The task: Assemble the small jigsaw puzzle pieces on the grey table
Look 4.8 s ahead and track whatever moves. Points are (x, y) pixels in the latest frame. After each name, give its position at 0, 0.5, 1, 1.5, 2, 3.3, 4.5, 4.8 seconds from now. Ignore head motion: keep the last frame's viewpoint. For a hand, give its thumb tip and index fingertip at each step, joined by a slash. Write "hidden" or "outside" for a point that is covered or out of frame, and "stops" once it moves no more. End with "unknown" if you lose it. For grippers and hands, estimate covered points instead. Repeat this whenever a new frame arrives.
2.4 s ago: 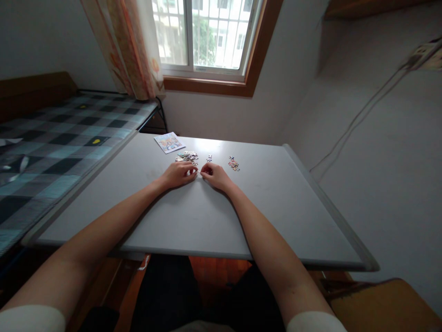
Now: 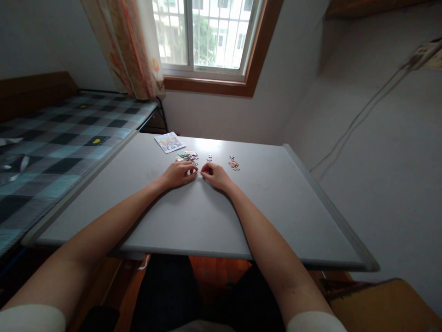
pale jigsaw piece: (200, 172) (200, 172) (200, 172) (200, 172) (200, 172) (200, 171) (208, 168) (208, 167)
left hand: (196, 173)/(197, 173) (196, 173)/(197, 173) (196, 174)/(197, 173) (196, 173)/(197, 173) (196, 174)/(197, 173) (195, 174)/(196, 173) (196, 173)/(201, 165) (192, 168)/(195, 160)
right hand: (201, 174)/(201, 174) (201, 174)/(201, 173) (201, 174)/(201, 174) (201, 174)/(201, 174) (201, 174)/(201, 174) (202, 174)/(201, 173) (211, 167)/(210, 169) (211, 169)/(208, 169)

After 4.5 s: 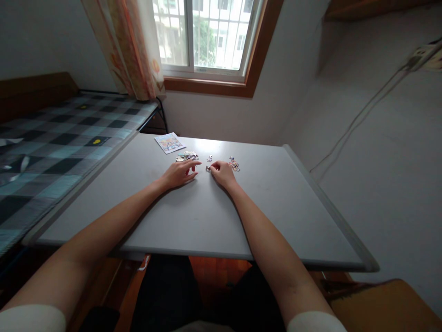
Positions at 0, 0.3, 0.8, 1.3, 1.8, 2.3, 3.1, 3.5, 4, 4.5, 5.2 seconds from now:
teal patterned jigsaw piece: hidden hidden hidden hidden hidden (179, 162) (199, 171) stops
left hand: (196, 173)/(201, 165) (192, 168)/(196, 160) (188, 166)/(188, 160) (186, 165)/(180, 162) (186, 164)/(180, 163) (188, 165)/(183, 163) (197, 175)/(195, 170) (195, 174)/(194, 172) stops
right hand: (211, 167)/(210, 169) (211, 169)/(208, 170) (208, 171)/(207, 165) (207, 171)/(206, 165) (207, 171)/(206, 166) (207, 170)/(206, 165) (202, 172)/(201, 174) stops

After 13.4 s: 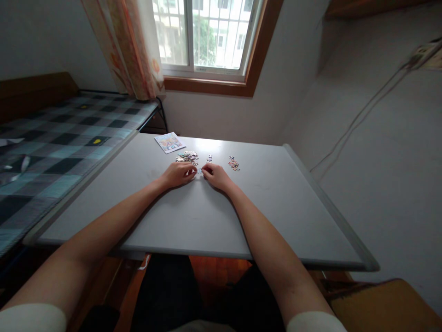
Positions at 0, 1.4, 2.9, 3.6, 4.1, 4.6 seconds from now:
teal patterned jigsaw piece: (200, 172) (241, 149) (236, 165) stops
left hand: (195, 173)/(195, 174) (195, 172)/(196, 173) (192, 168)/(193, 167) (194, 172)/(196, 164) (195, 172)/(197, 166) (197, 173)/(198, 171)
right hand: (203, 172)/(200, 173) (244, 152)/(241, 153) (247, 158)/(243, 158) (211, 169)/(208, 170) stops

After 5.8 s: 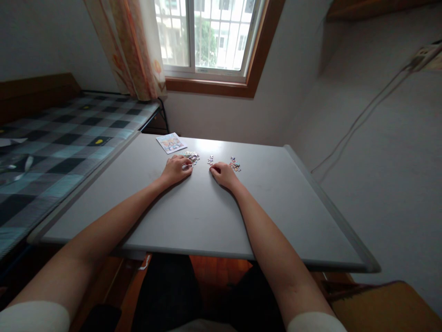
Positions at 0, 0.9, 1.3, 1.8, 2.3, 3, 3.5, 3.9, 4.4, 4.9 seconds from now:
multicoloured jigsaw piece: hidden hidden hidden (190, 163) (194, 163) (199, 170) stops
left hand: (191, 168)/(191, 166) (190, 168)/(192, 164) (189, 169)/(192, 162) (191, 170)/(193, 162) (192, 169)/(195, 157) (197, 174)/(202, 164) (194, 170)/(197, 164) (196, 172)/(196, 173) stops

